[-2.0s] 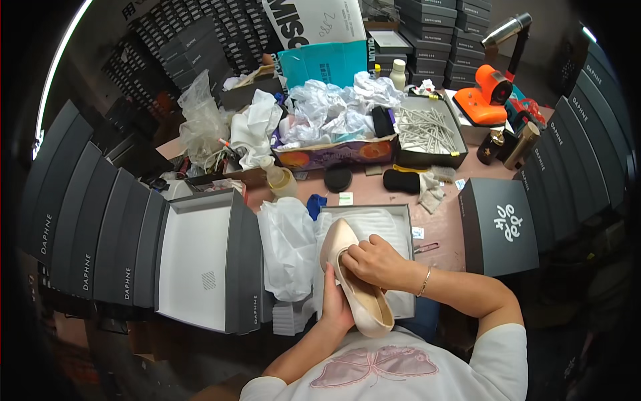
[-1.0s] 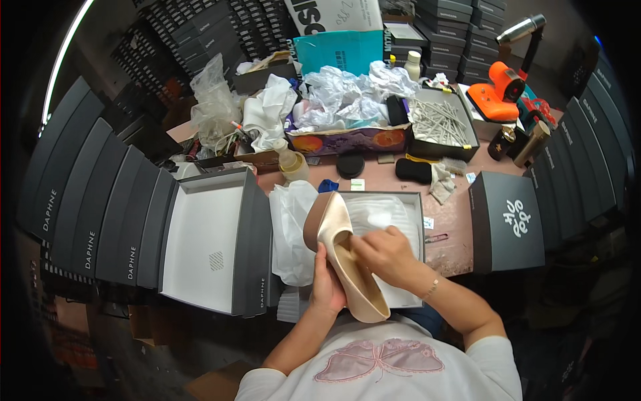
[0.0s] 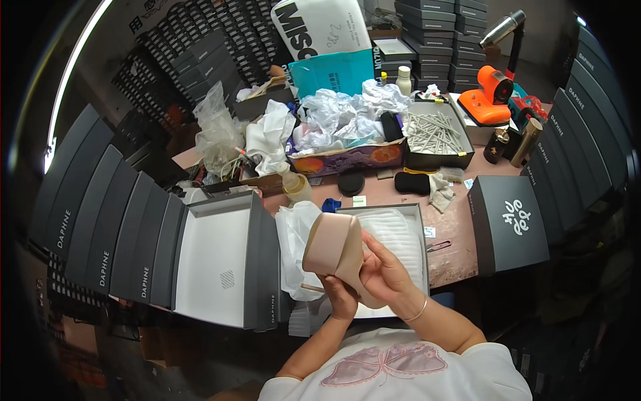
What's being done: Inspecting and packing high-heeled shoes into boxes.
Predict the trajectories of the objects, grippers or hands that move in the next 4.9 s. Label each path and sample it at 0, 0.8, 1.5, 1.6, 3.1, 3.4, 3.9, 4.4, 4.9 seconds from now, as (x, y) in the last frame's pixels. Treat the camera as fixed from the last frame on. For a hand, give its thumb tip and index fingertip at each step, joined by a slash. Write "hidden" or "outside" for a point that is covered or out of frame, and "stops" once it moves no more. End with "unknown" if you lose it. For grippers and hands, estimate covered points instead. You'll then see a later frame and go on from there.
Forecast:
beige satin high-heeled shoe: (340, 259) (363, 294) (347, 312) (344, 314) (332, 293) (338, 296) (327, 298) (327, 294) (338, 290)
white toe-shaped insert: hidden (351, 245) (351, 245) (351, 245) (328, 287) (337, 283) (321, 278) stops
crumpled white paper wad: (365, 264) (365, 264) (365, 264) (365, 264) (365, 264) (365, 264) (365, 264) (355, 274) (341, 287)
left hand: (321, 277)/(327, 249) (344, 276)/(343, 261) (319, 263)/(323, 275) (318, 267)/(323, 276) (299, 270)/(340, 270) (304, 277)/(338, 269) (297, 280)/(334, 275) (295, 285)/(329, 273) (306, 276)/(338, 267)
right hand: (367, 237)/(352, 225) (385, 336)/(368, 304) (335, 319)/(338, 314) (333, 323)/(337, 315) (356, 292)/(351, 284) (346, 298)/(345, 292) (365, 263)/(362, 255) (344, 282)/(334, 247) (347, 301)/(347, 284)

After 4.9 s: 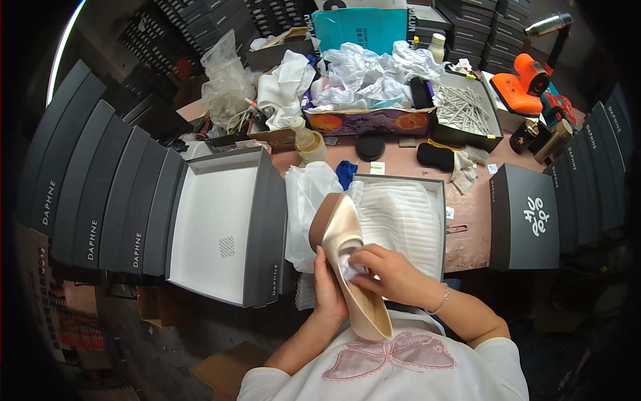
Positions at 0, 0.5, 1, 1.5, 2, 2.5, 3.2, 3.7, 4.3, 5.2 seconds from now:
beige satin high-heeled shoe: (348, 268) (352, 265) (377, 217) (415, 238) (418, 231) (375, 245) (417, 259) (411, 257) (420, 270) (504, 218)
left hand: (313, 249)/(349, 241) (311, 237)/(365, 226) (324, 210)/(355, 199) (344, 209)/(358, 198) (358, 230)/(349, 205) (348, 237)/(369, 249) (396, 248)/(416, 247) (383, 252)/(393, 259) (314, 254)/(364, 250) (479, 232)/(472, 209)
right hand: (358, 282)/(359, 263) (359, 259)/(362, 196) (397, 294)/(411, 248) (465, 271)/(441, 250) (441, 304)/(447, 264) (385, 313)/(388, 300) (388, 327)/(384, 313) (427, 299)/(434, 281) (464, 244)/(448, 237) (469, 242)/(500, 213)

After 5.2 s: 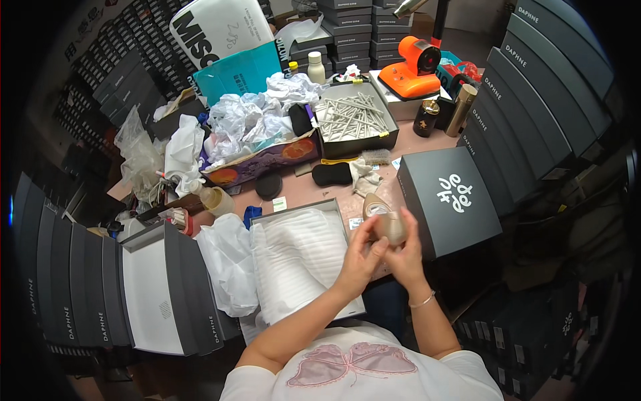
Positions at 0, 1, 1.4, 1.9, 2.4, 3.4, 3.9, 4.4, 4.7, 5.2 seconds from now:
beige satin high-heeled shoe: (385, 222) (394, 247) stops
white ribbed foam sheet: (298, 259) (301, 260) (289, 262) (270, 268) (279, 224) (272, 270) (221, 307) (217, 297) (228, 281) (254, 285)
white fabric dust bag: hidden hidden hidden hidden (316, 269) (346, 205) (290, 275) (289, 260) (297, 262) (297, 262)
left hand: (376, 239)/(366, 217) (282, 273)/(264, 262) (259, 279)/(241, 264) (260, 292)/(254, 281) (274, 273)/(259, 246) (293, 269)/(289, 271) (210, 276)/(209, 281) (201, 279)/(189, 272) (279, 291)/(260, 263) (264, 278)/(259, 269)
right hand: (374, 250)/(402, 210) (343, 263)/(344, 255) (316, 285)/(297, 267) (309, 277)/(309, 271) (363, 207)/(373, 187) (369, 187)/(360, 158) (306, 259)/(291, 235) (297, 257)/(291, 233) (353, 245)/(361, 234) (335, 264)/(326, 255)

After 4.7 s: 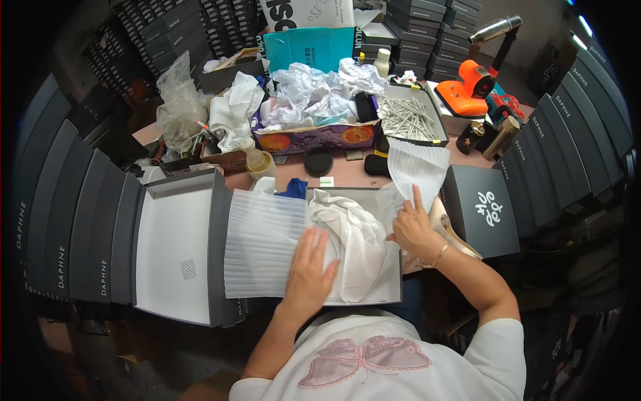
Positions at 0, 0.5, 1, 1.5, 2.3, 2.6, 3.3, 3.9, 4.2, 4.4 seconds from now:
white ribbed foam sheet: (301, 246) (329, 254) (381, 240) (413, 231) stops
white fabric dust bag: (351, 241) (351, 241) (351, 241) (343, 238) (331, 204) (309, 216) (349, 257) (325, 203) (347, 215) (339, 229)
left hand: (332, 266)/(320, 235) (303, 253)/(299, 244) (302, 256)/(295, 240) (296, 250)/(281, 239) (299, 266)/(317, 251) (276, 263)/(302, 246) (254, 255)/(287, 240) (357, 259)/(350, 247) (344, 266)/(333, 248) (320, 254)/(327, 241)
right hand: (395, 235)/(404, 227) (383, 249)/(376, 239) (362, 285)/(364, 268) (348, 243)/(343, 212) (372, 222)/(406, 180) (341, 280)/(341, 274) (390, 237)/(386, 193) (382, 251)/(371, 237) (380, 233)/(379, 221) (365, 264)/(367, 260)

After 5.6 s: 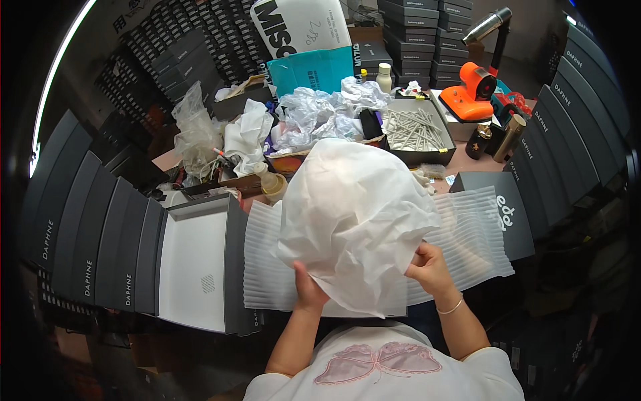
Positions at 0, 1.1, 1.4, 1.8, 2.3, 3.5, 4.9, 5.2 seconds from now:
beige satin high-heeled shoe: hidden (327, 250) (309, 231) (333, 260) (327, 274) (312, 269) (356, 313) (350, 320)
white fabric dust bag: (353, 223) (353, 248) stops
thin white support stick: hidden (350, 271) (367, 252) hidden hidden hidden hidden hidden
crumpled white paper wad: hidden hidden hidden hidden (352, 266) hidden (365, 227) (365, 227)
left hand: (300, 251)/(323, 232) (306, 254)/(340, 236) (306, 243)/(324, 228) (296, 245)/(333, 235) (295, 263)/(329, 254) (282, 275)/(319, 255) (332, 262)/(333, 268) (322, 271)/(321, 278)
right hand: (396, 267)/(397, 249) (372, 302)/(371, 289) (390, 261)/(391, 259) (339, 240)/(333, 234) (361, 276)/(363, 266) (361, 260)/(358, 231) (357, 312)/(350, 294) (344, 309)/(342, 295)

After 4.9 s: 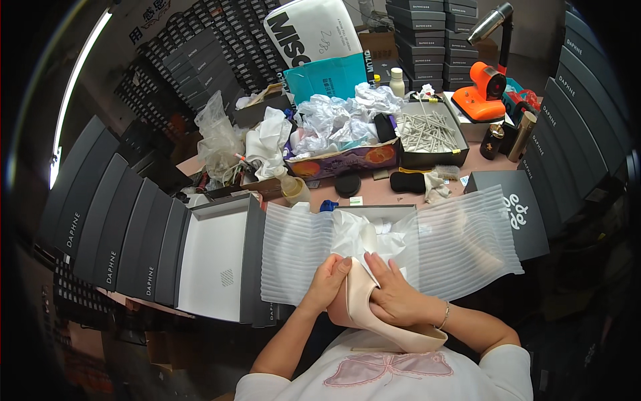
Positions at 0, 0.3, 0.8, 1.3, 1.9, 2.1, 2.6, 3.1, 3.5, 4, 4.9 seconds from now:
beige satin high-heeled shoe: (369, 309) (363, 317) (360, 319) (365, 316) (336, 287) (312, 292) (351, 287) (348, 298) (339, 295) (343, 303) (333, 305)
white toe-shaped insert: (369, 237) (369, 237) (369, 237) (369, 237) (369, 237) (369, 237) (351, 275) (340, 284) (328, 282) stops
left hand: (347, 258)/(349, 265) (337, 267)/(337, 274) (337, 267)/(342, 275) (341, 271)/(343, 279) (298, 288)/(325, 277) (273, 276)/(310, 266) (312, 268)/(347, 261) (317, 281)/(346, 274) (307, 279)/(343, 274) (319, 290)/(343, 284) (305, 293)/(340, 287)
right hand: (369, 308)/(363, 291) (358, 305)/(357, 292) (353, 310)/(344, 291) (362, 338)/(363, 317) (347, 328)/(345, 300) (372, 246)/(379, 228) (363, 303)/(355, 293) (354, 279)/(355, 275) (381, 227)/(382, 225) (345, 302)/(334, 279) (384, 232)/(385, 227)

